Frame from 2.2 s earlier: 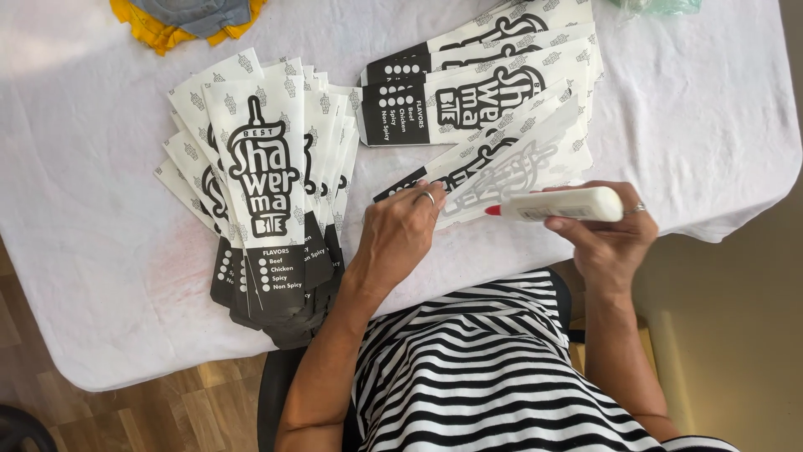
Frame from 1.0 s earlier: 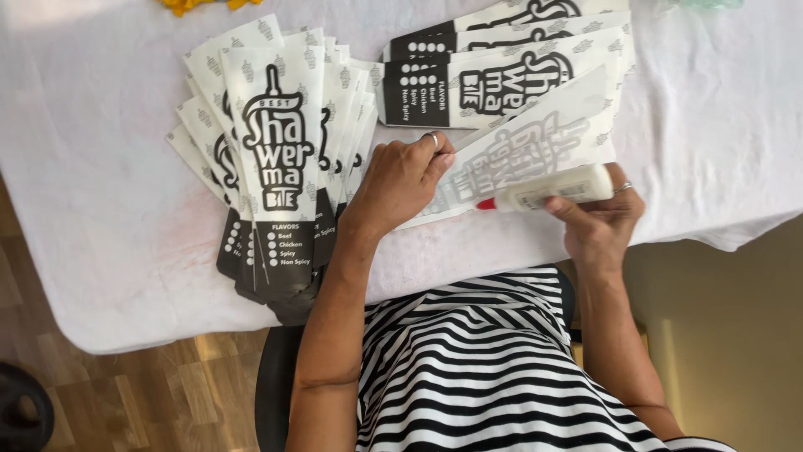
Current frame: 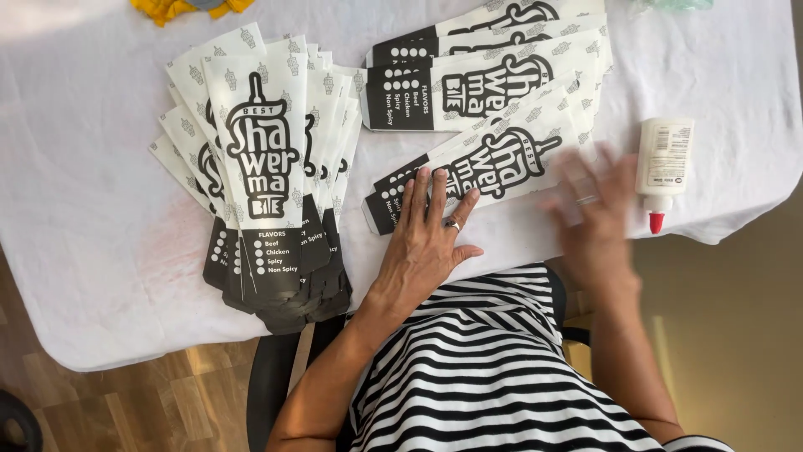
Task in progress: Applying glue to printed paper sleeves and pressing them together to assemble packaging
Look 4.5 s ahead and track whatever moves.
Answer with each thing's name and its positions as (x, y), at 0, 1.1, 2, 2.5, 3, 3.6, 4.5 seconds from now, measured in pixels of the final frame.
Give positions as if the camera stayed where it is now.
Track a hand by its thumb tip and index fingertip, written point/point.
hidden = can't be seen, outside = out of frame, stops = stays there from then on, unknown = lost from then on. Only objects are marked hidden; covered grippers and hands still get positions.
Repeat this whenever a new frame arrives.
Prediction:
white glue bottle with red tip: (664, 163) (664, 163) (575, 197) (708, 169) (597, 179) (563, 174) (686, 151)
printed shawarma paper sleeve: (479, 173) (282, 175) stops
printed shawarma paper sleeve: (477, 93) (477, 93) (502, 173) (506, 169) (502, 170) (500, 165) (479, 212)
left hand: (486, 252)/(477, 190) (261, 182)/(256, 172) (450, 178)/(445, 181) (451, 176)/(445, 180) (448, 170)/(441, 180) (466, 203)/(462, 182) (479, 290)/(478, 226)
right hand: (551, 197)/(558, 164) (631, 177)/(647, 157) (554, 214)/(590, 193) (697, 172)/(758, 166) (587, 194)/(614, 186) (567, 178)/(587, 155) (607, 172)/(623, 128)

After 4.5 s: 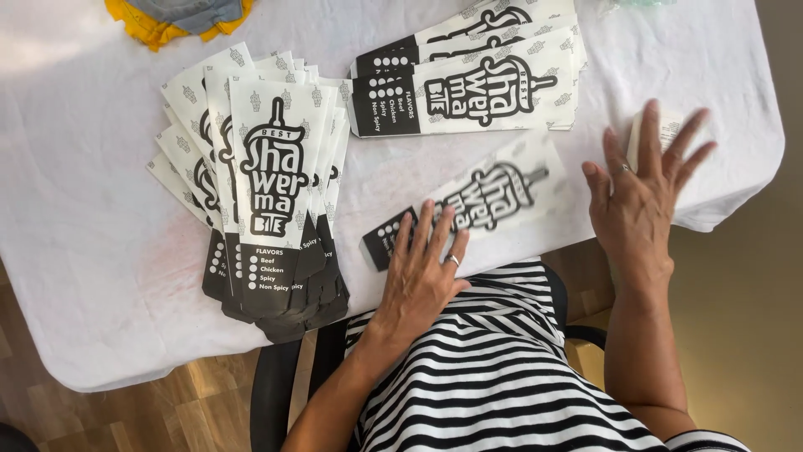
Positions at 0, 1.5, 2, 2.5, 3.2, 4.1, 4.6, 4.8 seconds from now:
white glue bottle with red tip: (657, 138) (608, 182) (558, 179) (667, 155) (442, 201) (651, 154) stops
printed shawarma paper sleeve: (467, 211) (264, 191) stops
printed shawarma paper sleeve: (464, 99) (473, 165) (482, 159) (484, 157) (481, 153) (461, 162) stops
left hand: (473, 288)/(466, 224) (437, 218)/(435, 199) (421, 181)/(417, 185) (417, 175)/(411, 180) (412, 165)/(411, 170) (421, 204)/(418, 199) stops
right hand: (586, 164)/(597, 120) (601, 198)/(635, 187) (547, 193)/(576, 170) (662, 161)/(704, 173) (443, 213)/(460, 186) (537, 175)/(529, 177) stops

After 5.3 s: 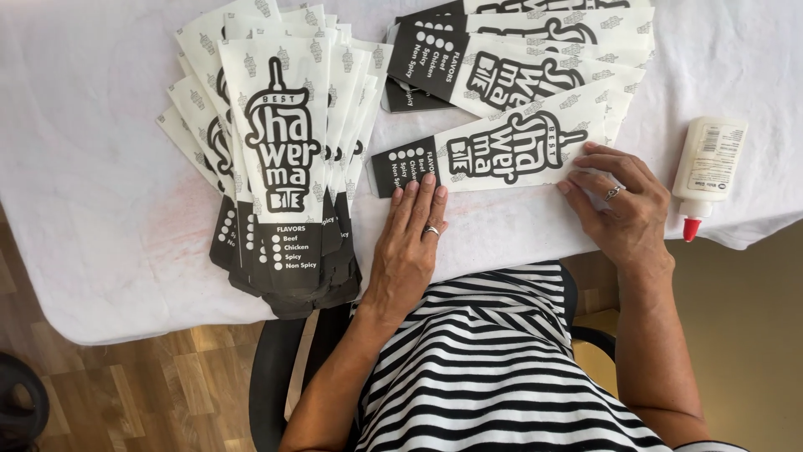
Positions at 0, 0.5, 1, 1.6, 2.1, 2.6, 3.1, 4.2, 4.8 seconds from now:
white glue bottle with red tip: (709, 166) (709, 166) (709, 166) (709, 166) (709, 166) (709, 166) (709, 166) (596, 195) (724, 192)
printed shawarma paper sleeve: (492, 151) (491, 149) (486, 157) (496, 152) (492, 150) (492, 222) (272, 148) (289, 154) (289, 154)
printed shawarma paper sleeve: (508, 79) (508, 79) (508, 79) (508, 79) (508, 79) (538, 81) (498, 166) (523, 162) (516, 164)
left hand: (444, 221)/(444, 189) (440, 219)/(443, 189) (461, 169)/(461, 142) (441, 185)/(394, 148) (439, 183)/(392, 147) (490, 272)/(496, 206) (247, 178)/(217, 152) (470, 166)/(459, 172) (461, 156)/(447, 165)
right hand: (562, 176)/(572, 180) (552, 178)/(570, 182) (495, 186)/(499, 143) (532, 179)/(588, 88) (537, 146)/(584, 75) (611, 114)/(610, 76) (582, 176)/(594, 144) (570, 203)/(614, 184) (714, 202)/(763, 218)

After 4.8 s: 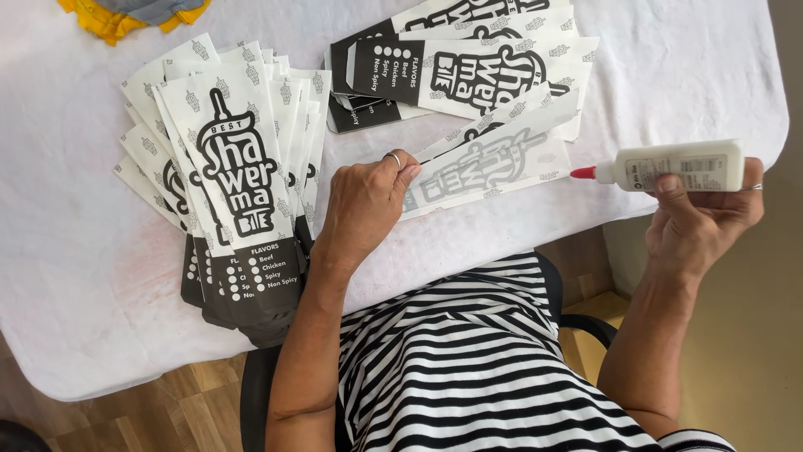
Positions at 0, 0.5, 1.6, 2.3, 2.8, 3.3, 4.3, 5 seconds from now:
white glue bottle with red tip: (671, 167) (503, 192) (659, 148) stops
printed shawarma paper sleeve: (470, 166) (468, 161) (502, 265) (485, 275) (493, 263) (457, 187) stops
left hand: (414, 166)/(403, 176) (412, 158)/(400, 177) (454, 270)/(446, 264) (447, 275)/(428, 276) (418, 268)/(411, 254) (386, 221)/(391, 211) (405, 224)/(403, 213) (478, 202)/(474, 177)
right hand: (664, 178)/(712, 187) (500, 206)/(529, 181) (638, 226)/(594, 205) (568, 241)/(576, 233) (592, 216)/(600, 216) (536, 210)/(529, 212) (527, 205)/(534, 214) (501, 187)/(499, 136)

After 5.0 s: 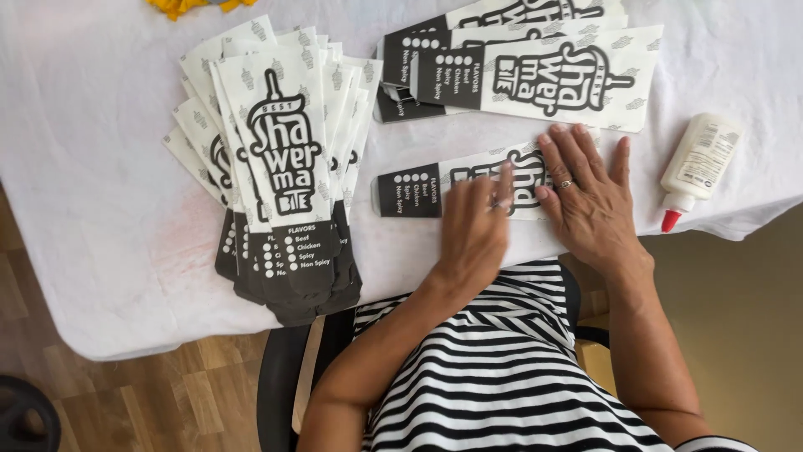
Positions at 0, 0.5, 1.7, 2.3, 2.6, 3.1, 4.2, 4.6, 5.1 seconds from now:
white glue bottle with red tip: (700, 161) (700, 161) (700, 161) (700, 161) (700, 161) (700, 161) (701, 180) (583, 196) (721, 189)
printed shawarma paper sleeve: (487, 185) (485, 187) (485, 188) (484, 182) (515, 176) (509, 249) (276, 163) stops
printed shawarma paper sleeve: (533, 79) (533, 79) (533, 79) (533, 79) (533, 79) (540, 76) (503, 166) (513, 167) (514, 170)
left hand: (511, 201)/(510, 176) (415, 200)/(369, 168) (455, 211)/(391, 173) (456, 213)/(391, 171) (478, 232)/(456, 187) (497, 268)/(500, 266) (470, 199)/(467, 178) (463, 160)/(450, 165) (462, 155)/(448, 158)
right hand: (537, 188)/(540, 137) (528, 199)/(544, 136) (482, 210)/(495, 144) (500, 263)/(525, 186) (590, 226)/(629, 178) (588, 95)/(604, 39) (690, 194)/(730, 191) (574, 212)/(606, 190) (704, 193)/(746, 207)

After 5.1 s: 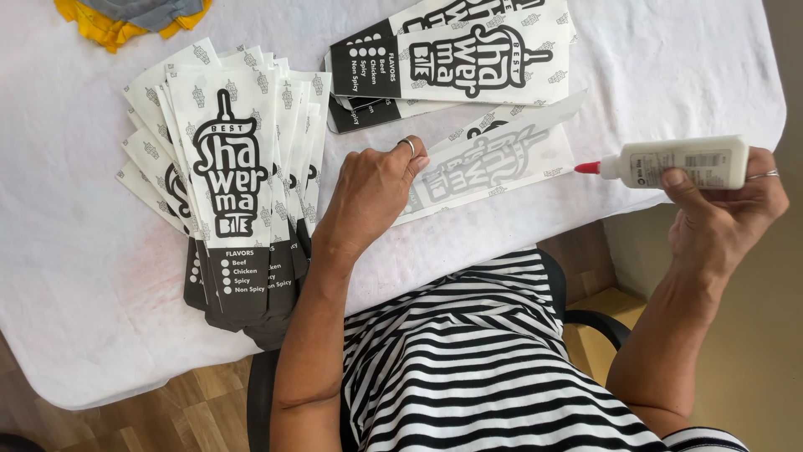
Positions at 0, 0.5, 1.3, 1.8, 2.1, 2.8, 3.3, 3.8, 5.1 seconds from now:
white glue bottle with red tip: (678, 164) (508, 190) (675, 142) stops
printed shawarma paper sleeve: (470, 169) (468, 164) (471, 180) (486, 272) (484, 267) (452, 214) (446, 215) (451, 214) (457, 205)
left hand: (422, 159)/(410, 164) (418, 149)/(415, 158) (477, 280)/(459, 191) (456, 279)/(441, 257) (428, 271)/(418, 260) (393, 231)/(399, 225) (421, 237)/(397, 231) (426, 243)/(450, 223) (435, 226)/(449, 200)
right hand: (663, 170)/(704, 179) (499, 199)/(528, 172) (693, 124)/(713, 97) (573, 238)/(579, 227) (579, 220)/(586, 215) (538, 229)/(544, 225) (523, 232)/(527, 225) (510, 246)/(506, 249) (460, 213)/(454, 185)

